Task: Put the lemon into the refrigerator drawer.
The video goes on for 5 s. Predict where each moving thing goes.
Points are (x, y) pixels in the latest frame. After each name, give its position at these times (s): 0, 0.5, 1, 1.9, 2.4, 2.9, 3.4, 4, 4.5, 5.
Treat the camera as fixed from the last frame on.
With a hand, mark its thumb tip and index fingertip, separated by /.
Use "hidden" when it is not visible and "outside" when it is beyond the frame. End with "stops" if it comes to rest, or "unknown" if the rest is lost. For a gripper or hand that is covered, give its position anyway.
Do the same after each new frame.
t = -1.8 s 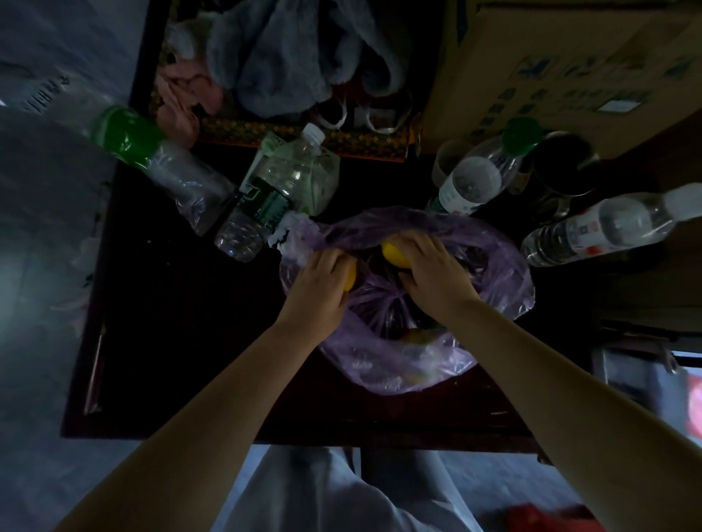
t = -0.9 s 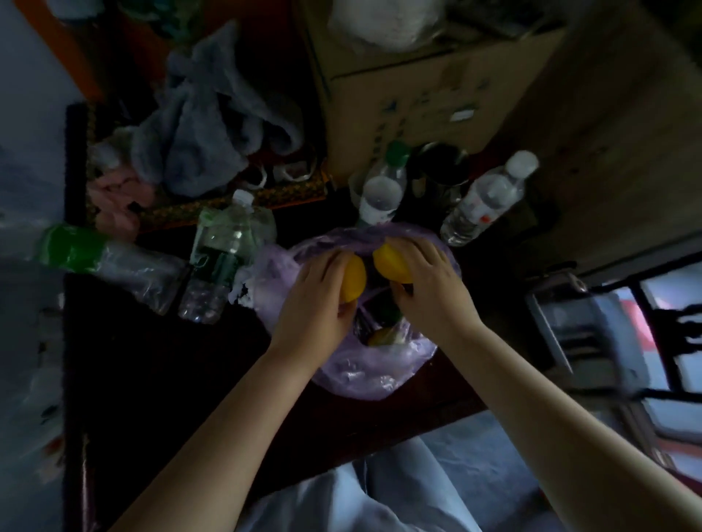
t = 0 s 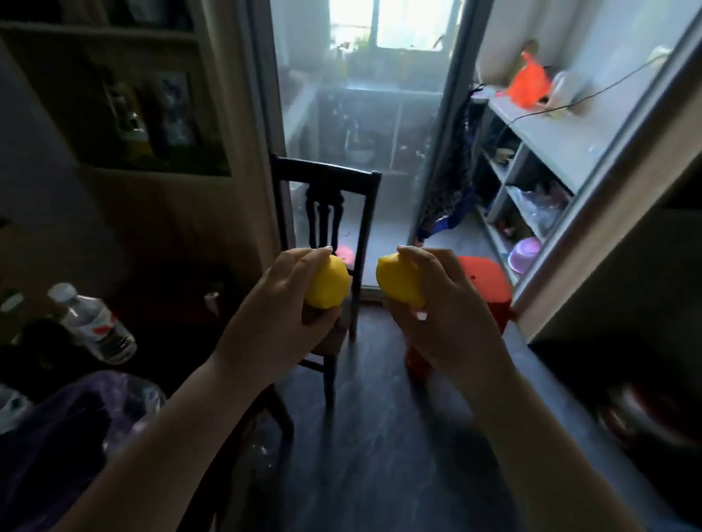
yellow lemon: (327, 281) (564, 351) outside hidden hidden hidden hidden hidden hidden hidden
yellow lemon: (400, 279) (687, 387) outside hidden hidden hidden hidden hidden hidden hidden
left hand: (337, 310)/(330, 251) (582, 399)/(599, 321) outside unknown
right hand: (388, 297)/(398, 250) (621, 401)/(667, 334) outside unknown

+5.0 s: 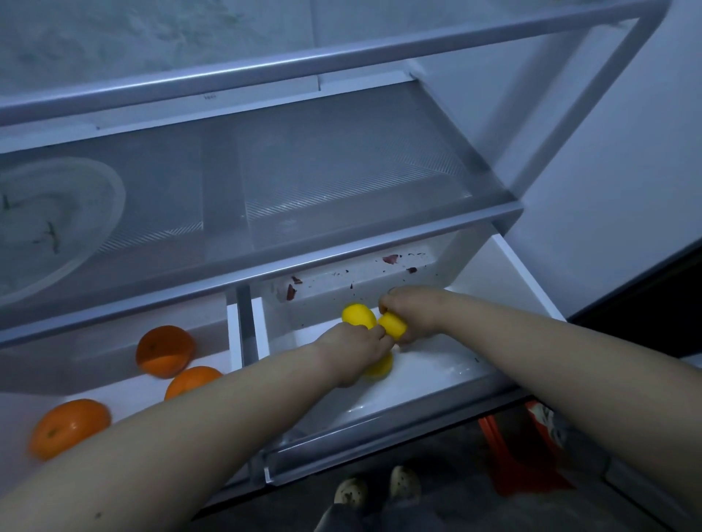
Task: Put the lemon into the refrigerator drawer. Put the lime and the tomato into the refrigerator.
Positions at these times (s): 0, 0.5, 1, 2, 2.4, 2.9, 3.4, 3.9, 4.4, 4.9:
yellow lemon: (377, 364) (356, 366) (356, 366) hidden hidden hidden hidden hidden hidden hidden
left hand: (355, 357)/(382, 336) (403, 332)/(405, 297) (358, 382)/(329, 275) unknown
right hand: (397, 342)/(384, 313) (404, 292)/(403, 262) (383, 307)/(380, 209) unknown

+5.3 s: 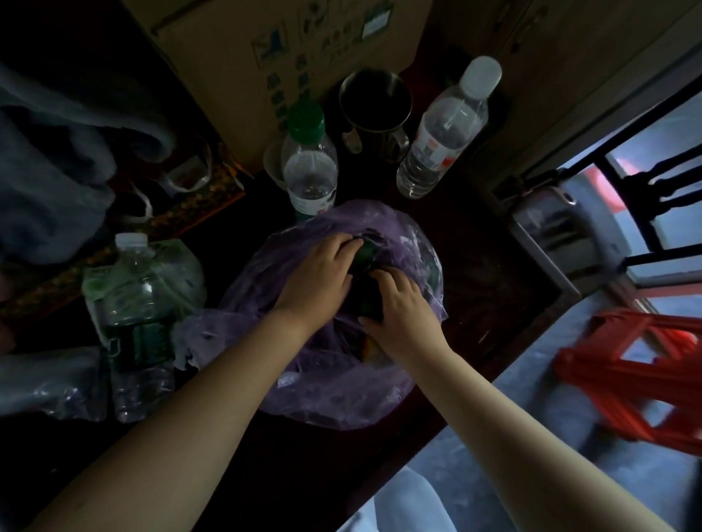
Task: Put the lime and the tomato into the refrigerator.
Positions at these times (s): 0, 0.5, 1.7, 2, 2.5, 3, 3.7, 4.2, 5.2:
green lime: (364, 253) (366, 271) hidden hidden hidden hidden hidden hidden hidden
green lime: (367, 296) (387, 300) hidden hidden hidden hidden hidden hidden hidden
left hand: (348, 275)/(357, 237) (363, 292)/(361, 243) unknown
right hand: (360, 316)/(370, 266) (377, 319)/(393, 267) unknown

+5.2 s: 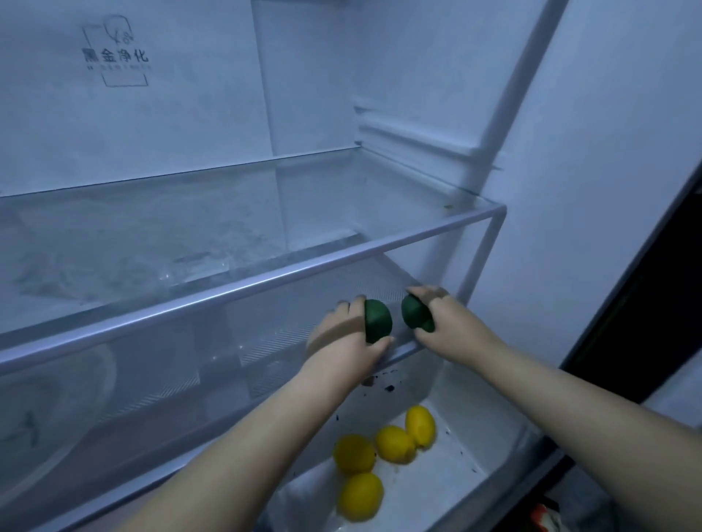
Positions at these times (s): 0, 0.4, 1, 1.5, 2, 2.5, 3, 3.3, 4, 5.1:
green lime: (374, 320) (377, 315) (393, 319) (393, 319) hidden hidden hidden hidden hidden hidden
green lime: (418, 312) (420, 306) (437, 316) (437, 316) hidden hidden hidden hidden hidden hidden
left hand: (393, 330)/(365, 288) (398, 326)/(366, 289) (421, 377)/(371, 325) unknown
right hand: (415, 327)/(407, 282) (417, 320)/(415, 276) (442, 361)/(433, 306) unknown

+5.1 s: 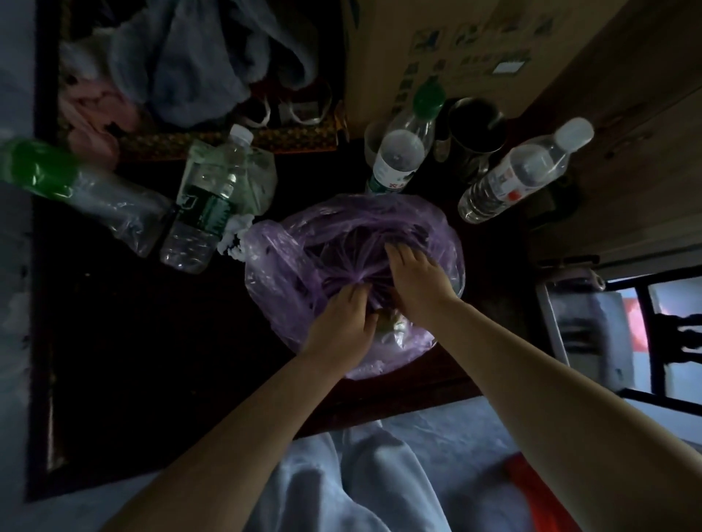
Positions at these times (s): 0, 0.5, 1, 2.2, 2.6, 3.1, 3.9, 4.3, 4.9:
green lime: hidden (444, 286) (444, 286) (441, 303) (469, 308) (502, 350) outside hidden hidden
red-green tomato: (383, 322) (392, 328) (389, 328) (389, 335) (403, 308) (422, 312) outside outside hidden
left hand: (376, 309)/(368, 280) (402, 342)/(392, 302) (400, 353)/(378, 312) (413, 361)/(397, 309) (432, 345)/(422, 283) (444, 365)/(464, 299) outside unknown
right hand: (395, 293)/(391, 237) (436, 306)/(457, 243) (449, 319)/(467, 266) (444, 314)/(432, 274) (463, 328)/(464, 279) (479, 363)/(517, 314) outside unknown

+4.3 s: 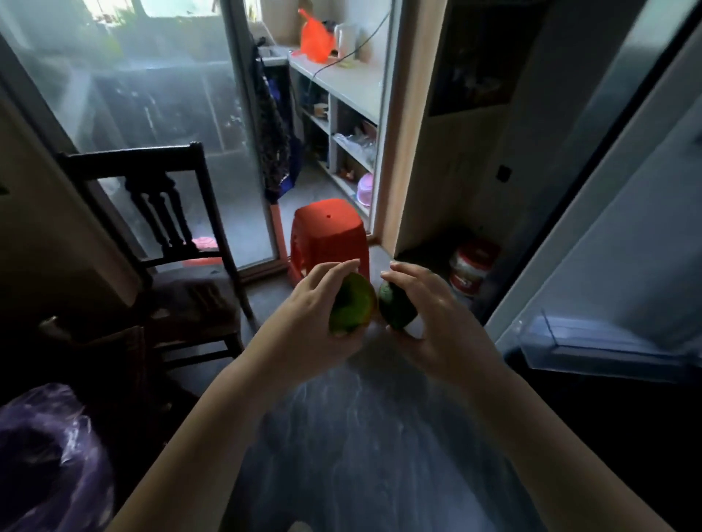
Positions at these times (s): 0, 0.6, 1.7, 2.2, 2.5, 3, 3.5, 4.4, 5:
green lime: (396, 303) outside outside outside outside outside outside outside outside
red-green tomato: (351, 304) outside outside outside outside hidden hidden hidden hidden
left hand: (369, 330)/(362, 257) outside outside outside outside unknown
right hand: (378, 325)/(383, 270) outside outside outside outside outside outside outside outside

